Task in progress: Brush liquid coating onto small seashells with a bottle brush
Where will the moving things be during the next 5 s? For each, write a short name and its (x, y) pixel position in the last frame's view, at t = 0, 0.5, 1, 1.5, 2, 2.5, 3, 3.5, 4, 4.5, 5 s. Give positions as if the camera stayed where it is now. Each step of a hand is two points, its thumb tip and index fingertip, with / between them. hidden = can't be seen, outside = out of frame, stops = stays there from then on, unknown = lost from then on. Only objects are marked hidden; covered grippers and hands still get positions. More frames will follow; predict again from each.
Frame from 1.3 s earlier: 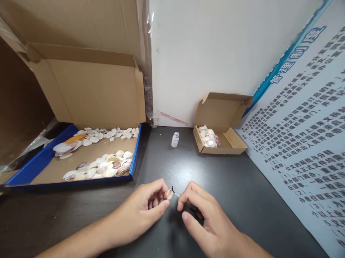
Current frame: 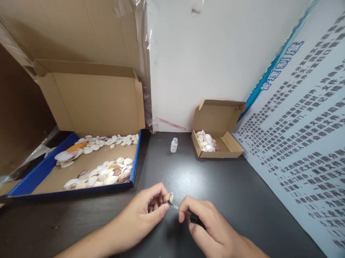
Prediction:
small seashell: (169, 198) (168, 199) (162, 194) (166, 166) hidden hidden hidden hidden hidden hidden hidden
black cap with applicator brush: (180, 209) (194, 163) (182, 131) (191, 127) (192, 132) (191, 139) (187, 143) (187, 141) (186, 141) (185, 142) (184, 143)
left hand: (172, 203)/(166, 209) (174, 203)/(165, 209) (167, 191)/(161, 198) (168, 165)/(169, 164) (181, 151)/(173, 148) (180, 149)/(176, 146) (183, 151)/(180, 147) (183, 151)/(179, 149) stops
right hand: (192, 227)/(182, 227) (205, 168)/(201, 165) (183, 128)/(186, 132) (192, 126)/(193, 131) (196, 128)/(196, 132) (193, 134)/(195, 137) (190, 136)/(191, 141) (190, 136)/(190, 141) (188, 136)/(189, 141) (182, 136)/(185, 142) (182, 138)/(186, 144)

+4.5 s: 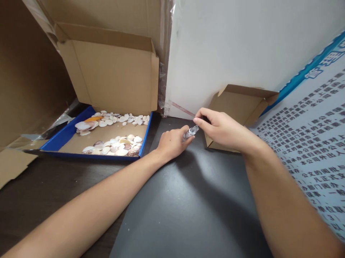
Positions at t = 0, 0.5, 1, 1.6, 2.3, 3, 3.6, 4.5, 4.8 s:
black cap with applicator brush: (197, 127) (196, 128) (201, 131) (204, 129) (204, 128) (204, 127) (204, 126) (206, 121) (206, 120)
right hand: (196, 120)/(198, 126) (195, 122)/(199, 129) (199, 120)/(207, 132) (201, 116)/(210, 128) (201, 115)/(209, 128) (208, 123)/(207, 129) (207, 127)/(206, 127) (214, 129)/(210, 124) (213, 128)/(209, 123)

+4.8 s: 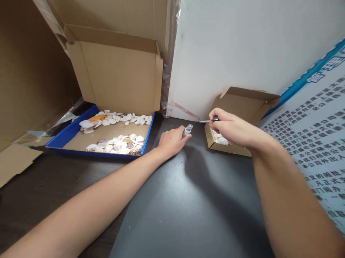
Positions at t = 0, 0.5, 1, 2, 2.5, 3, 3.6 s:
black cap with applicator brush: (209, 121) (207, 122) (208, 119) (257, 108) (235, 117) (219, 125) (189, 141)
left hand: (190, 136)/(184, 136) (187, 136)/(183, 136) (186, 130)/(182, 129) (191, 136)/(188, 136) unknown
right hand: (215, 129)/(212, 124) (213, 130)/(210, 124) (212, 127)/(210, 122) (254, 124)/(265, 114) unknown

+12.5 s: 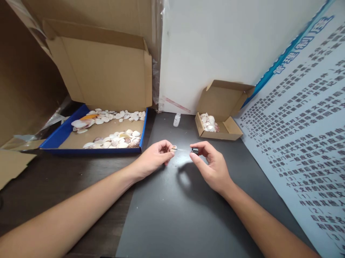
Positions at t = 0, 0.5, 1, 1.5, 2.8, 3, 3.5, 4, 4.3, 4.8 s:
small seashell: (174, 149) (175, 152) (175, 154) (176, 155) (176, 154) (177, 154) stops
black cap with applicator brush: (188, 150) (189, 154) (189, 155) (190, 154) (192, 155) stops
left hand: (178, 154)/(172, 153) (180, 156)/(173, 156) (181, 158)/(174, 157) (181, 158)/(175, 158) (181, 157)/(175, 158) (181, 157)/(175, 158) (181, 157)/(175, 159) stops
right hand: (190, 154)/(190, 149) (192, 156)/(193, 153) (189, 160)/(192, 157) (191, 158)/(195, 157) (193, 156)/(198, 154) stops

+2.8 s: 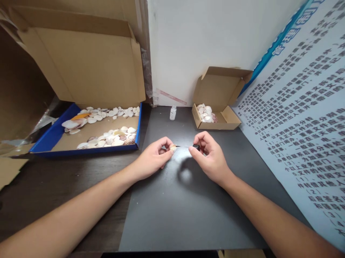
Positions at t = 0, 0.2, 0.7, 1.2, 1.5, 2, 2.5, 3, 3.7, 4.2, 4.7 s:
right hand: (190, 148)/(195, 146) (190, 149)/(195, 146) (190, 149)/(193, 145) (191, 150)/(192, 146) (193, 148)/(195, 146) (192, 149)/(194, 146) (192, 149)/(194, 147) (190, 151)/(194, 150) (188, 152)/(190, 149) (185, 152)/(189, 150) (192, 152)/(195, 152)

